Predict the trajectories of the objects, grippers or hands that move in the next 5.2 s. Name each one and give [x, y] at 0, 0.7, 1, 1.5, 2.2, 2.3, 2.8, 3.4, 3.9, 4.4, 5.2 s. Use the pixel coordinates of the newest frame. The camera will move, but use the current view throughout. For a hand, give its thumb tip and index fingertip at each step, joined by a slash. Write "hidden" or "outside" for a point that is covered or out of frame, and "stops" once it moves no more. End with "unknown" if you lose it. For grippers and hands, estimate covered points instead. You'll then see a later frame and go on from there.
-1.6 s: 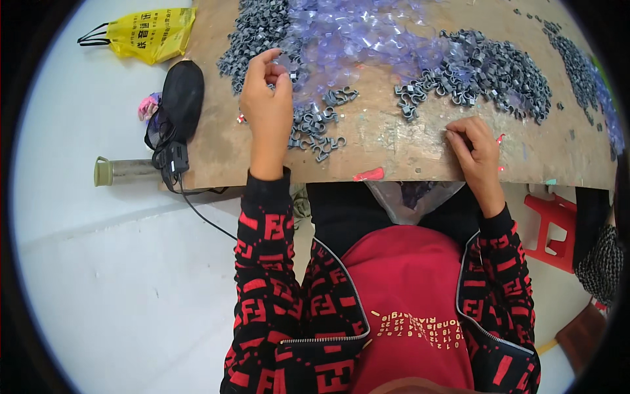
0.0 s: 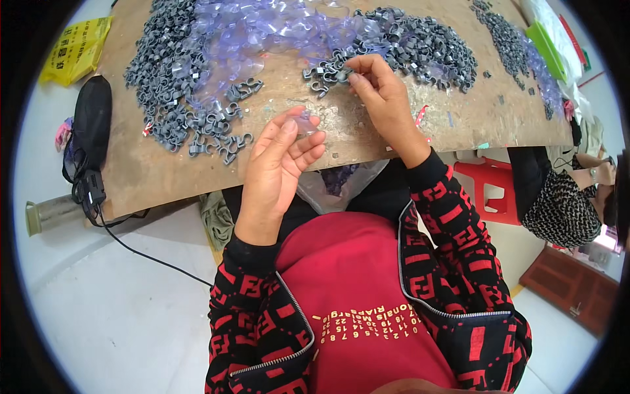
translucent purple plastic piece: [304, 124] [328, 124] [322, 122] [312, 124] [328, 128] [332, 130] [338, 135] [338, 139] [337, 131] [332, 128] [337, 132]
gray plastic clip: hidden hidden hidden [324, 91] [352, 103] [351, 113] [358, 129] [355, 137] [353, 124] stops
gray plastic clip: [341, 76] [352, 91] [355, 91] hidden hidden hidden [363, 90] stops
left hand: [285, 123]/[300, 107] [312, 121]/[324, 111] [304, 122]/[317, 111] [296, 126]/[306, 117] [313, 128]/[318, 118] [317, 130]/[323, 121] [334, 141]/[330, 121] [331, 144]/[335, 129] [330, 139]/[339, 121] [330, 138]/[334, 116] [334, 135]/[338, 124]
right hand: [350, 77]/[344, 67] [368, 93]/[367, 84] [370, 87]/[367, 79] [327, 96]/[324, 87] [355, 111]/[346, 89] [357, 119]/[347, 97] [357, 138]/[356, 120] [352, 143]/[352, 129] [350, 132]/[347, 116] [346, 133]/[345, 120] [348, 136]/[348, 122]

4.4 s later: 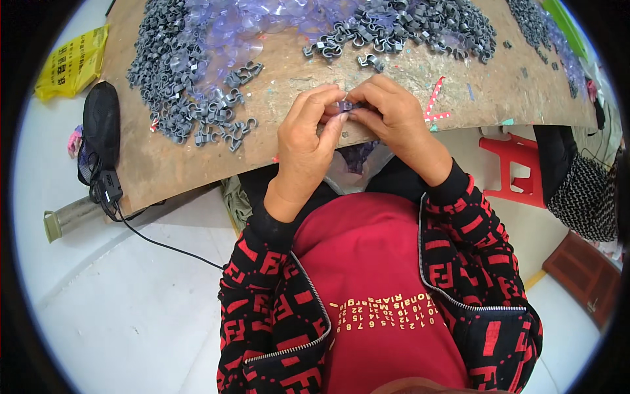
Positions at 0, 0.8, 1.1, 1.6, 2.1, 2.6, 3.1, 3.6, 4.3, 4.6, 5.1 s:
translucent purple plastic piece: [340, 106] [344, 110] [347, 112] [344, 112] [338, 116] [341, 108] [345, 108] [373, 169] hidden hidden hidden
gray plastic clip: [355, 104] [359, 106] [357, 109] [353, 110] [353, 111] [354, 105] [361, 104] [386, 176] hidden hidden hidden
gray plastic clip: [376, 65] [376, 65] [376, 65] [376, 65] [376, 65] [376, 65] [376, 65] [376, 65] [382, 75] [399, 65] [402, 68]
left hand: [337, 117]/[339, 93] [342, 113]/[344, 102] [341, 118]/[346, 106] [341, 114]/[342, 104] [339, 123]/[339, 111] [337, 114]/[337, 104] [343, 116]/[339, 105] [360, 175]/[370, 154] [210, 56]/[203, 43] [205, 91]/[203, 83] [218, 66]/[220, 66]
right hand: [356, 111]/[353, 96] [358, 114]/[356, 99] [359, 114]/[357, 102] [358, 116]/[355, 102] [352, 116]/[352, 106] [356, 110]/[352, 99] [361, 113]/[354, 98] [404, 97]/[396, 83] [388, 77]/[382, 67] [404, 70]/[395, 54] [403, 73]/[398, 59]

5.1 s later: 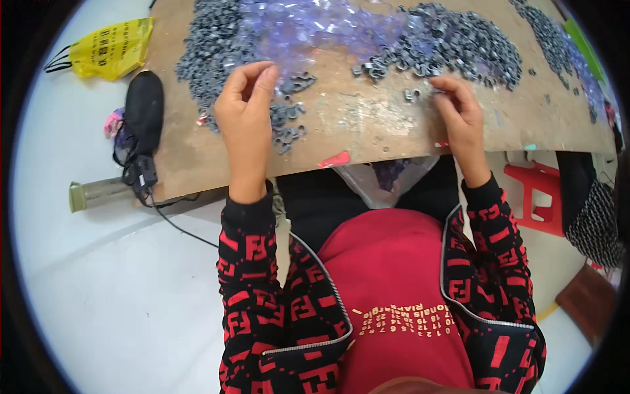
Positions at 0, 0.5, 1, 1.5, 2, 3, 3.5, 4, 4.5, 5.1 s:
translucent purple plastic piece: hidden [369, 117] [374, 119] [379, 116] [378, 120] [382, 123] [390, 130] [405, 143] [396, 135] [402, 143]
gray plastic clip: [437, 92] [407, 116] [410, 117] [408, 124] [405, 121] [411, 126] [411, 129] [414, 144] [417, 136] [415, 143]
left hand: [274, 73]/[274, 73] [365, 112]/[366, 97] [370, 129]/[374, 109] [375, 126]/[380, 104] [373, 127]/[377, 106] [375, 124]/[381, 115] [385, 131]/[382, 117] [390, 140]/[397, 133] [375, 129]/[386, 108] [395, 147]/[394, 144]
right hand: [438, 96]/[434, 82] [416, 120]/[407, 111] [415, 122]/[410, 105] [408, 125]/[407, 115] [415, 124]/[407, 111] [418, 132]/[413, 113] [414, 136]/[414, 118] [418, 137]/[410, 131] [422, 141]/[420, 125] [418, 149]/[416, 136]

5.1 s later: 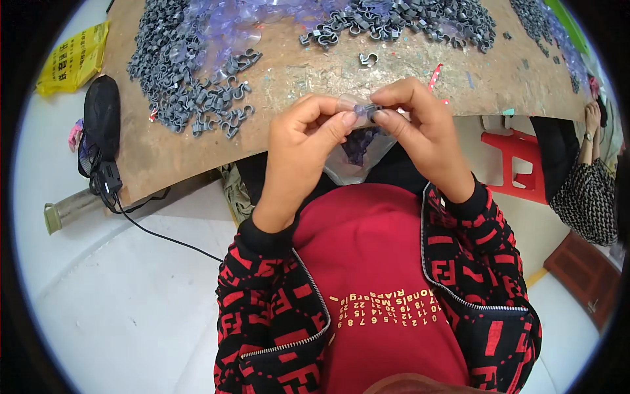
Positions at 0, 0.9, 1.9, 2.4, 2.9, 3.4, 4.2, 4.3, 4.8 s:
translucent purple plastic piece: [360, 111] [345, 95] [346, 100] [347, 98] [346, 95] [350, 94] [350, 92] [350, 99] [364, 102]
gray plastic clip: [374, 110] [358, 98] hidden hidden hidden hidden hidden [364, 97] [371, 88]
left hand: [352, 117]/[352, 113] [343, 103]/[334, 101] [344, 106]/[342, 94] [343, 106]/[343, 94] [344, 110]/[335, 104] [344, 101]/[341, 93] [343, 98]/[338, 93] [343, 104]/[341, 99] [358, 114]/[356, 109]
right hand: [379, 117]/[375, 103] [361, 105]/[358, 90] [356, 102]/[355, 88] [356, 104]/[353, 90] [357, 100]/[357, 91] [362, 98]/[359, 86] [363, 98]/[361, 88] [366, 101]/[360, 90] [380, 100]/[365, 87]

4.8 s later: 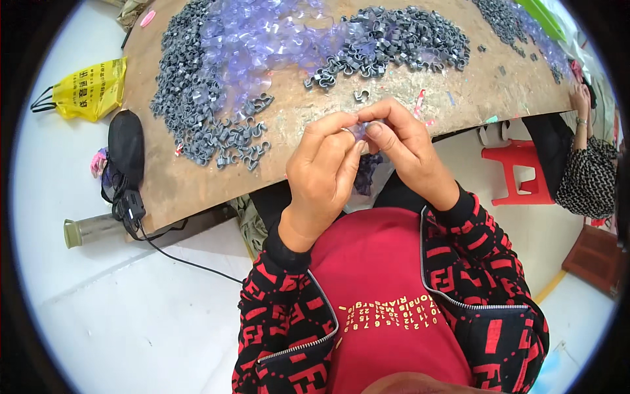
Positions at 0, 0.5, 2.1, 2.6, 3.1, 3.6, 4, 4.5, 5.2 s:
translucent purple plastic piece: [357, 131] [360, 106] [361, 134] [356, 131] [354, 126] [350, 125] [348, 128] [350, 127] [344, 125]
gray plastic clip: [364, 120] [369, 107] [372, 124] [367, 128] [367, 116] [366, 120] [367, 126] [365, 123] [370, 119]
left hand: [354, 142]/[352, 137] [354, 117]/[350, 116] [356, 142]/[353, 143] [352, 141]/[347, 141] [352, 140]/[346, 134] [331, 122]/[336, 125] [328, 124]/[335, 126] [334, 125]/[340, 124] [346, 131]/[346, 128]
right hand: [369, 128]/[357, 120] [376, 100]/[361, 98] [370, 135]/[366, 128] [364, 134]/[364, 123] [368, 113]/[361, 118] [374, 108]/[368, 120] [371, 113]/[373, 123] [367, 119]/[371, 124] [367, 123]/[372, 115]

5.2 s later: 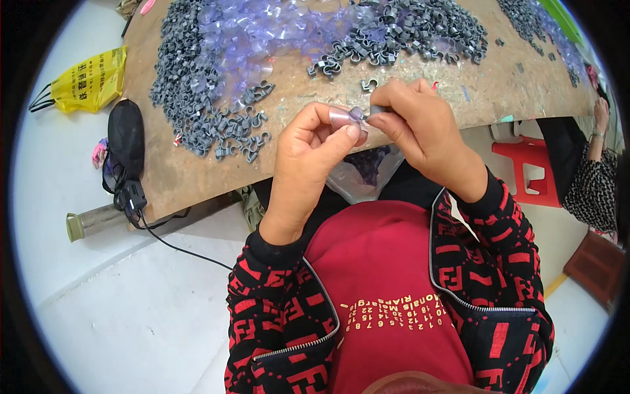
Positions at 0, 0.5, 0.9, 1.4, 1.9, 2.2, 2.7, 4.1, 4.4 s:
translucent purple plastic piece: [348, 118] [347, 120] [355, 124] [364, 127] [364, 128] [359, 130] [360, 130] [349, 121] [348, 121]
gray plastic clip: [376, 112] [379, 116] [381, 119] [380, 119] [377, 117] [377, 129] [379, 128] [359, 118] hidden
left hand: [349, 126]/[349, 122] [354, 134]/[349, 129] [355, 137]/[350, 134] [363, 137]/[358, 130] [364, 141]/[358, 135] [359, 140]/[353, 140] [363, 143]/[358, 141] [342, 130]/[340, 122] [341, 126]/[341, 119]
right hand: [373, 117]/[378, 108] [378, 124]/[378, 111] [380, 123]/[378, 110] [382, 120]/[374, 118] [377, 122]/[373, 118] [372, 126]/[370, 118] [377, 130]/[373, 119] [363, 120]/[360, 108] [355, 122]/[355, 111]

